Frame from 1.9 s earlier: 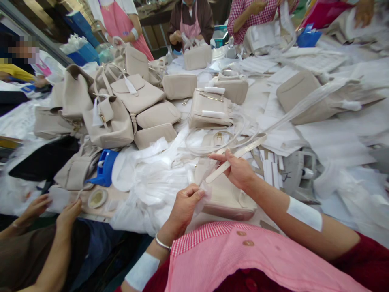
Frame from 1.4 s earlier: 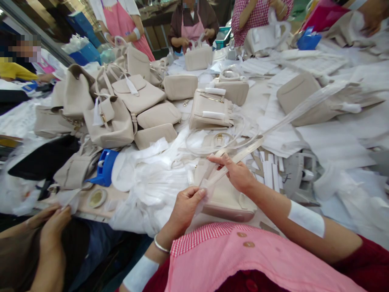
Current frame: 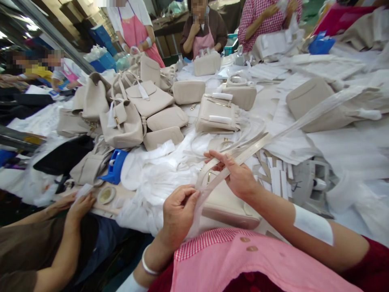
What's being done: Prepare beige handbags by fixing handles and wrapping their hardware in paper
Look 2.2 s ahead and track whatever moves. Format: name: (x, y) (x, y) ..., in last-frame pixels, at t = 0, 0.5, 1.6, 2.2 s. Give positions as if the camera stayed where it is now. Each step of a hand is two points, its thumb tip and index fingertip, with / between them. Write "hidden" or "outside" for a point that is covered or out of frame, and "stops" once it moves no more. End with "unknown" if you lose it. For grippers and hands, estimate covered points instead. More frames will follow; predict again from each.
beige backpack-style handbag: (230, 203) (222, 206) (239, 214) (243, 207)
translucent white strap sleeve: (198, 203) (189, 224) (204, 233) (211, 208)
left hand: (197, 194)/(199, 194) (183, 228)/(185, 224) (196, 232)/(198, 236) (207, 208)/(209, 210)
right hand: (225, 155)/(210, 153) (201, 206)/(183, 195) (219, 168)/(202, 173) (225, 165)/(207, 174)

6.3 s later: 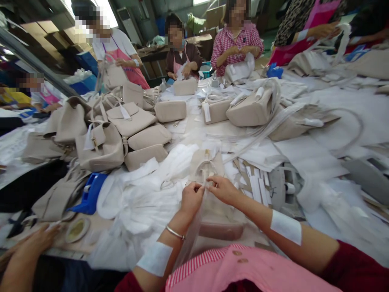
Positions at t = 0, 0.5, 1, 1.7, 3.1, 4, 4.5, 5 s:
beige backpack-style handbag: (214, 204) (213, 201) (212, 200) (214, 199) (214, 199) (215, 198) (209, 191) (209, 166)
translucent white strap sleeve: (194, 223) (200, 213) (199, 212) (201, 205) (200, 203) (200, 201) (200, 195) (200, 199)
left hand: (202, 188)/(203, 191) (202, 187)/(204, 183) (197, 181)/(201, 180) (201, 175)/(202, 177) (195, 175)/(196, 176) (202, 174)/(200, 173) (200, 179)/(198, 177) (194, 181)/(197, 178)
right hand: (209, 187)/(207, 181) (215, 185)/(214, 186) (215, 183)/(215, 185) (215, 176)/(215, 179) (214, 176)/(215, 179) (213, 177)/(213, 179) (209, 178)/(206, 182) (205, 183)/(206, 184)

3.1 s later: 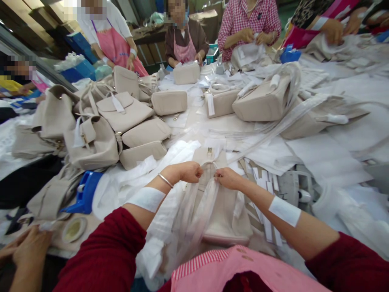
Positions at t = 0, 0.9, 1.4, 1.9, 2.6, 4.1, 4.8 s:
beige backpack-style handbag: (218, 207) (218, 206) (212, 198) (212, 168) (216, 209) stops
translucent white strap sleeve: (202, 211) (202, 208) (201, 202) (201, 206) (202, 212) (197, 220) (197, 219)
left hand: (196, 180)/(197, 180) (204, 178)/(202, 176) (202, 184)/(199, 181) (195, 186)/(198, 183) (202, 183)/(204, 182) (203, 183)/(202, 186) (205, 183)/(207, 190)
right hand: (217, 179)/(218, 182) (216, 180)/(216, 183) (212, 183)/(208, 186) (207, 187)/(208, 188) (216, 181)/(217, 183) (203, 193)/(199, 199) (201, 184)/(200, 182)

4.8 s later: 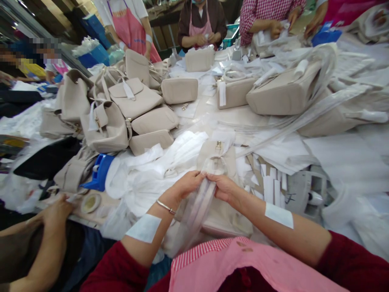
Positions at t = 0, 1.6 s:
translucent white strap sleeve: (198, 207) (201, 186)
left hand: (209, 174)/(210, 181) (192, 216)/(192, 205)
right hand: (204, 175)/(204, 173) (214, 164)/(209, 163)

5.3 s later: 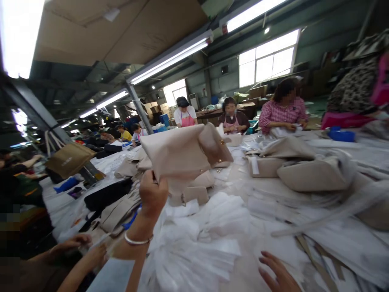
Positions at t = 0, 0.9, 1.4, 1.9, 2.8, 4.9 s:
beige backpack-style handbag: (182, 156) outside outside outside outside outside
left hand: (161, 178)/(160, 174) (246, 270)/(246, 284) outside (234, 280)/(234, 285) (248, 213)/(247, 213) (252, 250)/(253, 255)

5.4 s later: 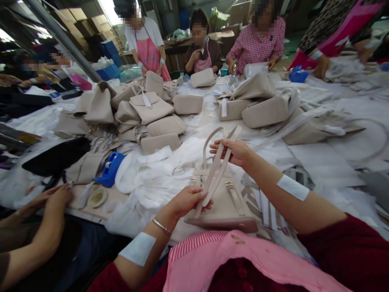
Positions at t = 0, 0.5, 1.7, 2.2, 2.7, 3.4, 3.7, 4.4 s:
beige backpack-style handbag: (220, 199) (219, 200) (212, 205) (210, 201) (208, 197) (215, 190) (214, 189) (210, 193)
left hand: (208, 194)/(209, 199) (215, 191)/(214, 193) (200, 196)/(200, 203) (108, 195)/(97, 200) unknown
right hand: (222, 141)/(216, 143) (217, 145)/(212, 147) (202, 178)/(200, 177) unknown

